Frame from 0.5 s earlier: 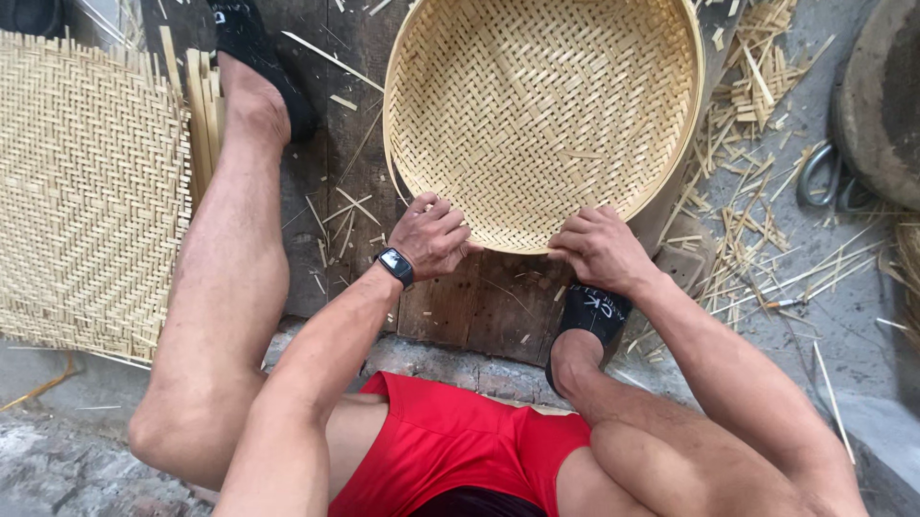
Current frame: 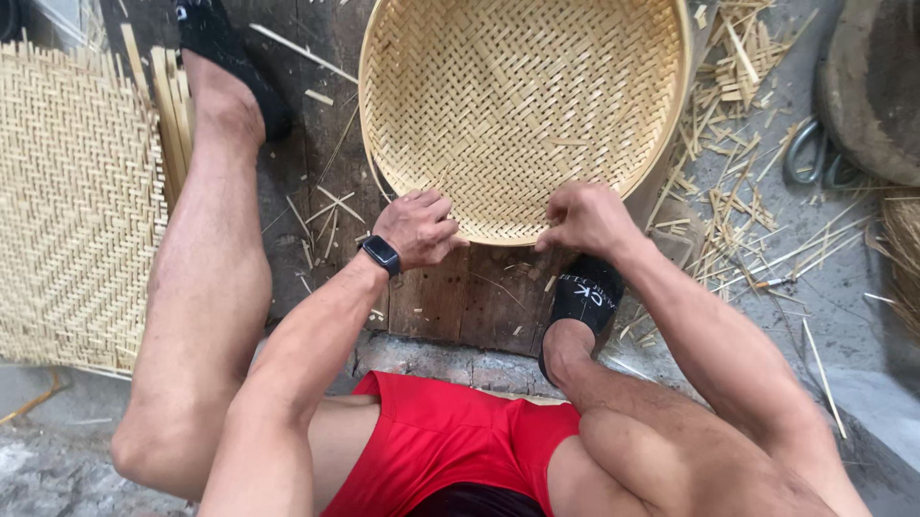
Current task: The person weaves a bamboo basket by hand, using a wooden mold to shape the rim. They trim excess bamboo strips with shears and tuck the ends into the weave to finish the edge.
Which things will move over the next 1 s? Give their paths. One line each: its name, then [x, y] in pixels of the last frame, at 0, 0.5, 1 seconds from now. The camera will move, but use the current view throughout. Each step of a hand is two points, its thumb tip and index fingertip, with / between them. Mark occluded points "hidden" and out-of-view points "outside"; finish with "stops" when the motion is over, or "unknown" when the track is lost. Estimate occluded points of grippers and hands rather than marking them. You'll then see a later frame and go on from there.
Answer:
left hand: [461, 239]/[440, 233] [454, 249]/[435, 218] [461, 261]/[442, 230]
right hand: [540, 242]/[555, 221] [580, 250]/[582, 235] outside

